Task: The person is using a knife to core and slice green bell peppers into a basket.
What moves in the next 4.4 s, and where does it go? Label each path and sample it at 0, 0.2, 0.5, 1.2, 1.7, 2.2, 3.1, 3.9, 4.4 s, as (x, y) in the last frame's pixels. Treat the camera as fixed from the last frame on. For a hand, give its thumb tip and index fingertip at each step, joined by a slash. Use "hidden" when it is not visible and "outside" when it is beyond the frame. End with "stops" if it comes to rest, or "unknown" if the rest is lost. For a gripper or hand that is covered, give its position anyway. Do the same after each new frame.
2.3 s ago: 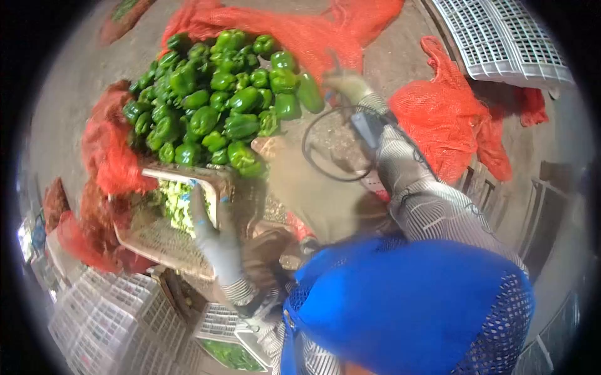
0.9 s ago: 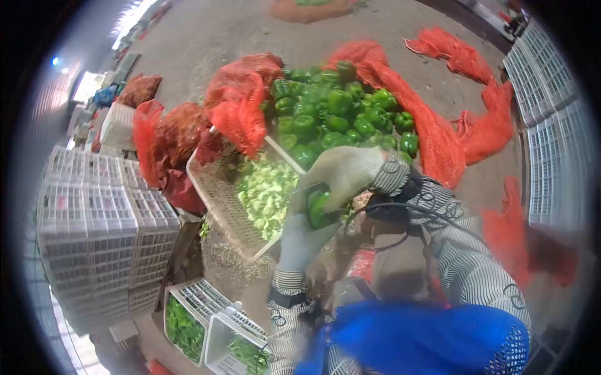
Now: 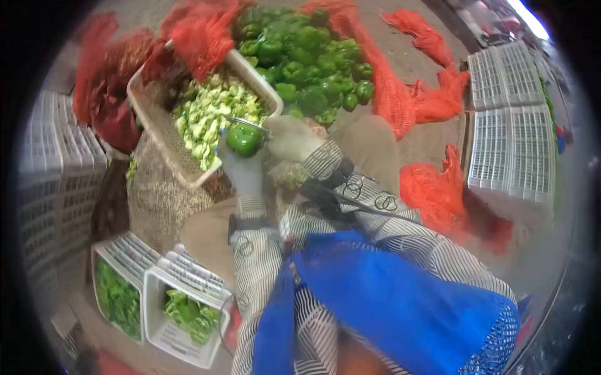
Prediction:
curved knife: (250, 125) (244, 131) (244, 134) (243, 139) (242, 142) hidden hidden (213, 95) (207, 64)
long green bell pepper: (244, 139) (242, 141) (243, 141) (226, 123) (229, 127) (218, 133) (219, 62) (181, 71) (210, 65)
left hand: (267, 141)/(229, 130) (260, 144)/(225, 132) (267, 142)/(216, 133) (237, 114)/(211, 112) (221, 111)/(205, 116) (186, 125)/(184, 134) (127, 165)/(103, 166) (156, 84)/(166, 70) (183, 66)/(207, 60)
right hand: (274, 142)/(272, 136) (269, 140)/(268, 138) (268, 142)/(270, 144) (259, 147)/(259, 149) (255, 155)/(256, 156) (247, 162)/(248, 161) (240, 112)/(233, 111) (227, 110)/(222, 114) (231, 73)/(217, 57)

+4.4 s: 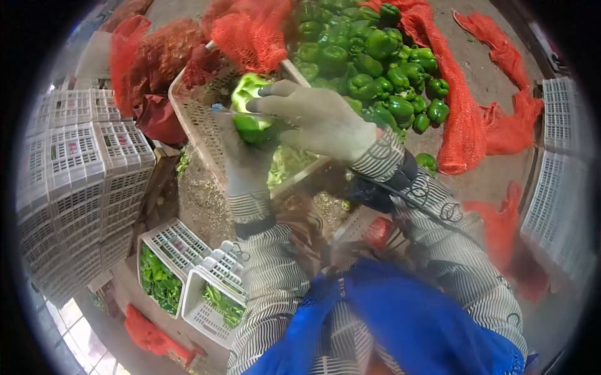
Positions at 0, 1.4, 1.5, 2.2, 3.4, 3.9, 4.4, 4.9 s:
curved knife: (246, 114) (230, 99) (234, 96) (219, 118) (226, 138) (210, 133) (192, 129) (200, 156)
long green bell pepper: (252, 111) (220, 119) (223, 120) (208, 138) (242, 163) (195, 174) (212, 174) (217, 171)
left hand: (216, 109)/(249, 91) (229, 128)/(200, 117) (222, 124)/(201, 109) (222, 135)/(204, 122) (220, 146)/(230, 123) (155, 183)/(164, 154) (198, 161)/(188, 139) (168, 166)/(191, 137)
right hand: (282, 127)/(259, 104) (243, 143)/(251, 121) (247, 138)/(258, 120) (232, 160)/(233, 141) (233, 163)/(234, 132) (226, 127)/(224, 98) (200, 172)/(201, 159) (223, 156)/(212, 143)

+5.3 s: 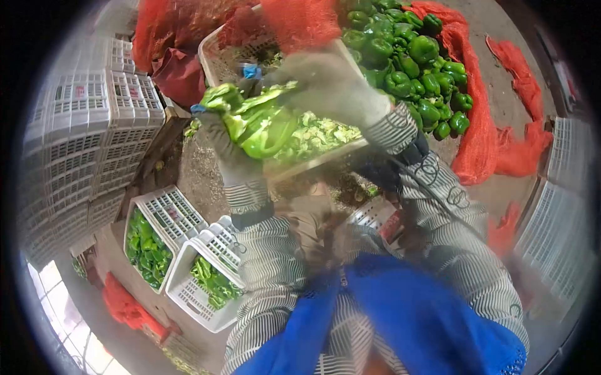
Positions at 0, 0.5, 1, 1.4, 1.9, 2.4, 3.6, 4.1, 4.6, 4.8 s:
curved knife: (229, 135) (195, 186) (172, 233) (275, 178) (360, 141) (401, 125) (384, 154) (347, 155) (401, 141) (418, 137)
long green bell pepper: (254, 120) (165, 247) (187, 323) hidden hidden hidden hidden hidden hidden hidden
round green bell pepper: hidden hidden hidden (379, 134) (379, 134) (383, 133) (338, 146) (335, 156) (337, 157) (325, 151)
left hand: (203, 106)/(223, 87) (122, 266)/(132, 224) (166, 330)/(164, 305) (155, 312)/(147, 305) (404, 180)/(398, 163) (405, 157)/(397, 147) (365, 171)/(335, 131) (360, 180)/(318, 141) (357, 183)/(325, 144) (344, 173)/(309, 142)
right hand: (285, 97)/(271, 85) (215, 185)/(200, 170) (184, 246)/(163, 232) (195, 279)/(193, 268) (401, 144)/(401, 146) (394, 137)/(393, 141) (390, 178)/(388, 164) (366, 177)/(363, 174) (354, 181)/(352, 178) (352, 180)/(353, 180)

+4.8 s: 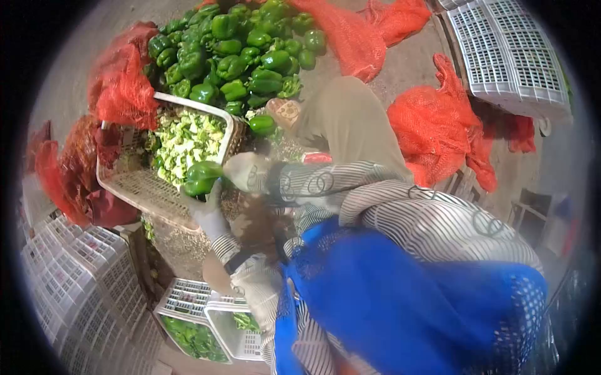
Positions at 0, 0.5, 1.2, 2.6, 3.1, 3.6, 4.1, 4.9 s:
curved knife: (258, 96) (290, 61) (306, 75) (104, 148) (111, 153) (106, 152) (120, 184) (108, 140)
round green bell pepper: (202, 178) (166, 156) (185, 162) stops
pale green bell pepper piece: (290, 88) (290, 87) (289, 85) (133, 193) (130, 188) (125, 198) (128, 193) (117, 192)
left hand: (218, 182)/(185, 184) (161, 154)/(165, 151) (172, 141)/(156, 149) (148, 182)/(100, 191) (127, 190)/(130, 179) (119, 193)/(116, 193) (130, 188)/(120, 182) (115, 184)/(114, 178)
right hand: (235, 179)/(240, 176) (279, 83)/(278, 82) (291, 87)/(292, 90) (133, 168)/(124, 155) (134, 178)/(136, 172) (126, 183)/(128, 172) (137, 194)/(125, 172) (114, 172)/(121, 162)

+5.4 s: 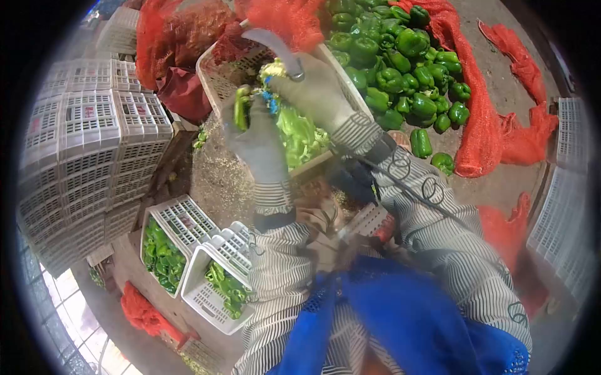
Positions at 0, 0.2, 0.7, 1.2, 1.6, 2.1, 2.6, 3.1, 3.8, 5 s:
curved knife: (279, 49) (300, 32) (252, 77) (302, 68) (321, 64) (352, 59) (336, 28) (307, 33) (276, 50) (226, 167)
round green bell pepper: hidden hidden hidden (288, 122) (288, 122) (298, 109) (277, 58) (272, 75) (238, 104) (236, 173)
pale green bell pepper piece: (252, 107) (273, 110) (262, 115) (186, 284) hidden hidden hidden hidden hidden hidden
left hand: (261, 100)/(244, 93) (276, 122)/(257, 100) (283, 128)/(271, 103) (178, 278)/(163, 271) (239, 159)/(227, 140) (303, 118)/(288, 105) (295, 71)/(269, 57) (253, 76)/(264, 53) (225, 97)/(228, 73) (229, 169)/(227, 147)
right hand: (272, 79)/(285, 64) (281, 66)/(294, 49) (271, 113)/(256, 74) (283, 81)/(280, 73) (326, 77)/(329, 67) (373, 77)/(368, 65) (330, 55)/(326, 79) (302, 82)/(285, 68) (282, 82)/(292, 69) (254, 175)/(240, 161)

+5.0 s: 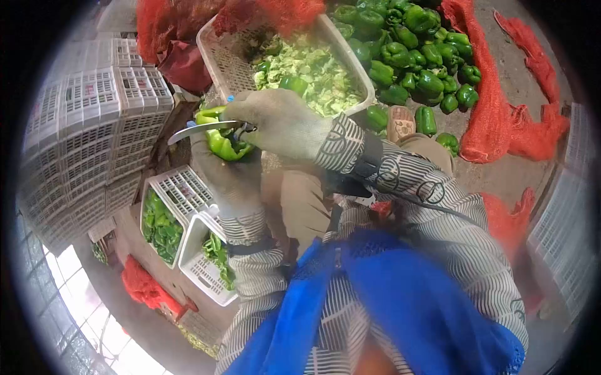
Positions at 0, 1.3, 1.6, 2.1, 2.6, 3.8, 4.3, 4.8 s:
curved knife: (211, 128) (328, 20) (326, 17) (341, 15) (330, 13) (255, 71) (241, 43) (238, 61)
green bell pepper half: (293, 86) (308, 70) (320, 66) (317, 69) outside (265, 62) (187, 61) (224, 52)
left hand: (214, 128)/(214, 108) (309, 92)/(285, 72) (283, 77)/(274, 64) (317, 94)/(293, 71) (320, 75)/(274, 19) (244, 82)/(258, 63) (195, 93)/(211, 65) (220, 80)/(228, 62)
right hand: (240, 136)/(226, 121) (352, 39)/(353, 34) (343, 39)/(345, 34) (360, 36)/(362, 32) (334, 46)/(332, 43) (263, 104)/(271, 99) (264, 72)/(266, 58) (252, 96)/(259, 90)

